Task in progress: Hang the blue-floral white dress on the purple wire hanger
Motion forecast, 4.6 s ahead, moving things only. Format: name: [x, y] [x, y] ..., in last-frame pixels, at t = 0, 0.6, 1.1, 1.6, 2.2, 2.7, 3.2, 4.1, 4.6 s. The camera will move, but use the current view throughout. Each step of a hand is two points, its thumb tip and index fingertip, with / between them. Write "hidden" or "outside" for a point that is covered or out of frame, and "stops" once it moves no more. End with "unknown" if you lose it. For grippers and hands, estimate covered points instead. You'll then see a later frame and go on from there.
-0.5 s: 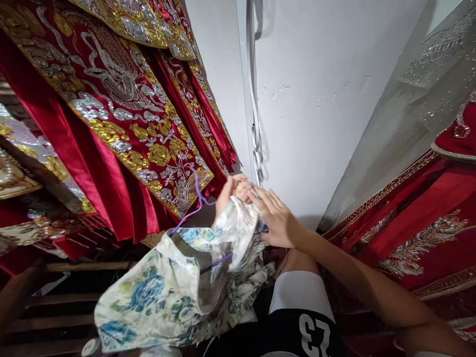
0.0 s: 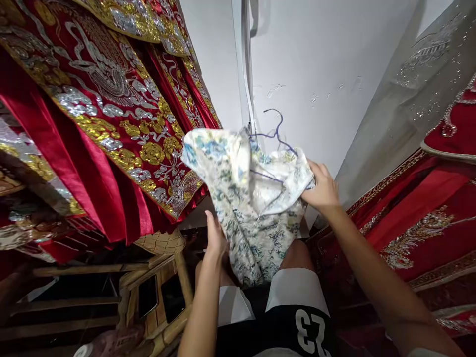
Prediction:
blue-floral white dress: [249, 203] [252, 209] [249, 210] [256, 207] [262, 210] [262, 205] [265, 215] [257, 259] [265, 222]
purple wire hanger: [275, 139] [259, 156] stops
left hand: [210, 211]/[230, 208] [262, 250]/[256, 236] [246, 251]/[224, 243] [269, 257]/[270, 265] [257, 194]/[258, 184] [214, 164]/[218, 165] unknown
right hand: [293, 187]/[299, 160] [263, 251]/[267, 249] [268, 245]/[270, 260] [274, 209]/[273, 219] [266, 182]/[266, 191] [263, 200]/[264, 208] [280, 235]/[282, 248] [259, 238]/[253, 227] [284, 185]/[286, 190]

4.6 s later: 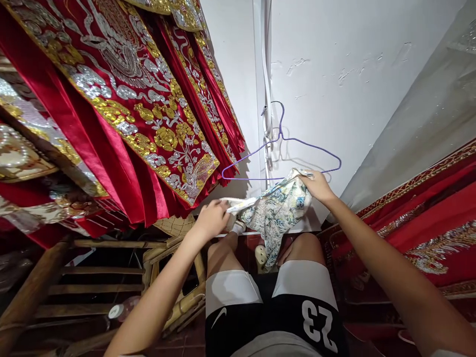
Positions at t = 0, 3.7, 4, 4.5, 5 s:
blue-floral white dress: [277, 213] [267, 210] [258, 208] [275, 197] [271, 195]
left hand: [228, 213]/[231, 212] [235, 238]/[251, 226] [246, 233]/[247, 228] [276, 243]/[276, 240] [276, 243]/[276, 249]
right hand: [299, 176]/[301, 181] [280, 237]/[285, 246] [276, 235]/[279, 250] [276, 244]/[277, 252] [276, 237]/[276, 249]

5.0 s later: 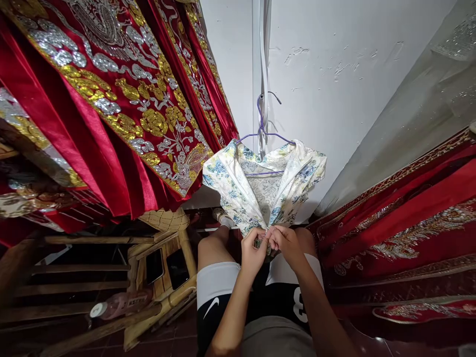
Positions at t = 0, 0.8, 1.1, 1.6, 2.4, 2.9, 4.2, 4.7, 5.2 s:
blue-floral white dress: [264, 188] [263, 190] [263, 190] [261, 194] [269, 199] [256, 187] [266, 211] [274, 234] [259, 239]
left hand: [268, 235]/[268, 241] [268, 235]/[268, 241] [271, 236]/[270, 242] [273, 236]/[271, 243] [266, 168]/[268, 157] [187, 150]/[193, 156] [230, 207]/[234, 208] [278, 227]/[281, 231] [232, 210]/[235, 196]
right hand: [269, 229]/[268, 241] [269, 216]/[272, 229] [275, 202]/[272, 212] [277, 158]/[274, 168] [276, 166]/[272, 178] [268, 185]/[267, 194] [270, 229]/[273, 240] [270, 219]/[264, 211] [262, 206]/[251, 218]

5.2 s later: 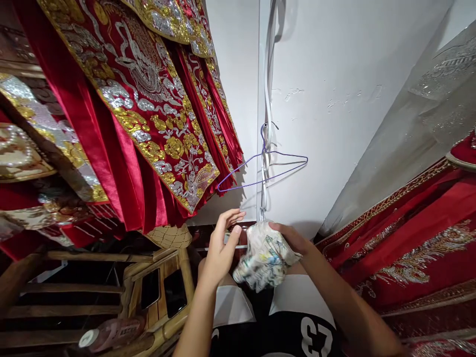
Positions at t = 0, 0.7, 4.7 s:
blue-floral white dress: [265, 258] [263, 243] [255, 214]
purple wire hanger: [263, 165] [263, 165] [288, 155]
left hand: [239, 227]/[241, 213] [236, 249]/[229, 260] unknown
right hand: [267, 223]/[256, 236] [281, 193]/[268, 176] [298, 191]/[306, 171]

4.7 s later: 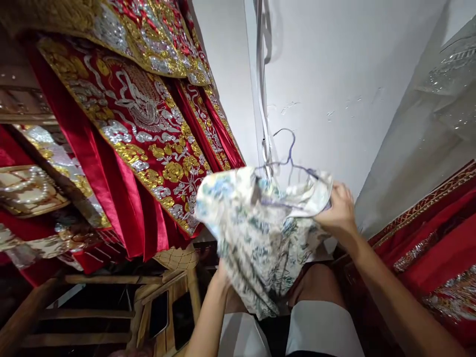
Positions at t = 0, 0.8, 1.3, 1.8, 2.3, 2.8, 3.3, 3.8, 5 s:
blue-floral white dress: [260, 230] [270, 223] [269, 228] [260, 224] [270, 222] [280, 216] [271, 221] [271, 224] [281, 226]
purple wire hanger: [289, 167] [275, 169] stops
right hand: [304, 202]/[312, 181] [290, 252]/[300, 264] [294, 252]/[296, 253] [300, 255]/[298, 260] [291, 259]/[289, 266] [292, 257]/[290, 258] [291, 262]/[290, 264] [285, 229]/[283, 233] [278, 199]/[274, 201]

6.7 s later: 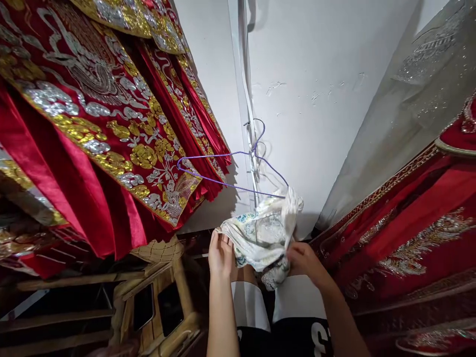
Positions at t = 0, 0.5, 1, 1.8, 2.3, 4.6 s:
blue-floral white dress: [266, 236] [270, 255] [284, 276] [258, 224] [262, 222] [267, 212]
left hand: [218, 228]/[221, 231] [314, 281]/[325, 278] unknown
right hand: [282, 250]/[293, 262] [292, 232]/[282, 250] [283, 263]/[290, 259] [290, 195]/[283, 194] [297, 201]/[290, 200] [285, 199]/[276, 190]

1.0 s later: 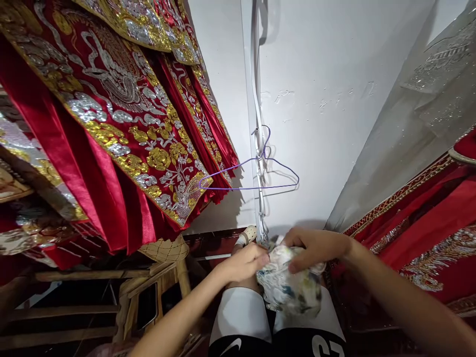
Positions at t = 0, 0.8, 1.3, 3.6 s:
blue-floral white dress: [289, 281] [263, 227] [267, 225] [272, 215]
right hand: [287, 267]/[294, 263] [296, 199]/[288, 198] [303, 206]/[295, 204] [290, 203]/[282, 193]

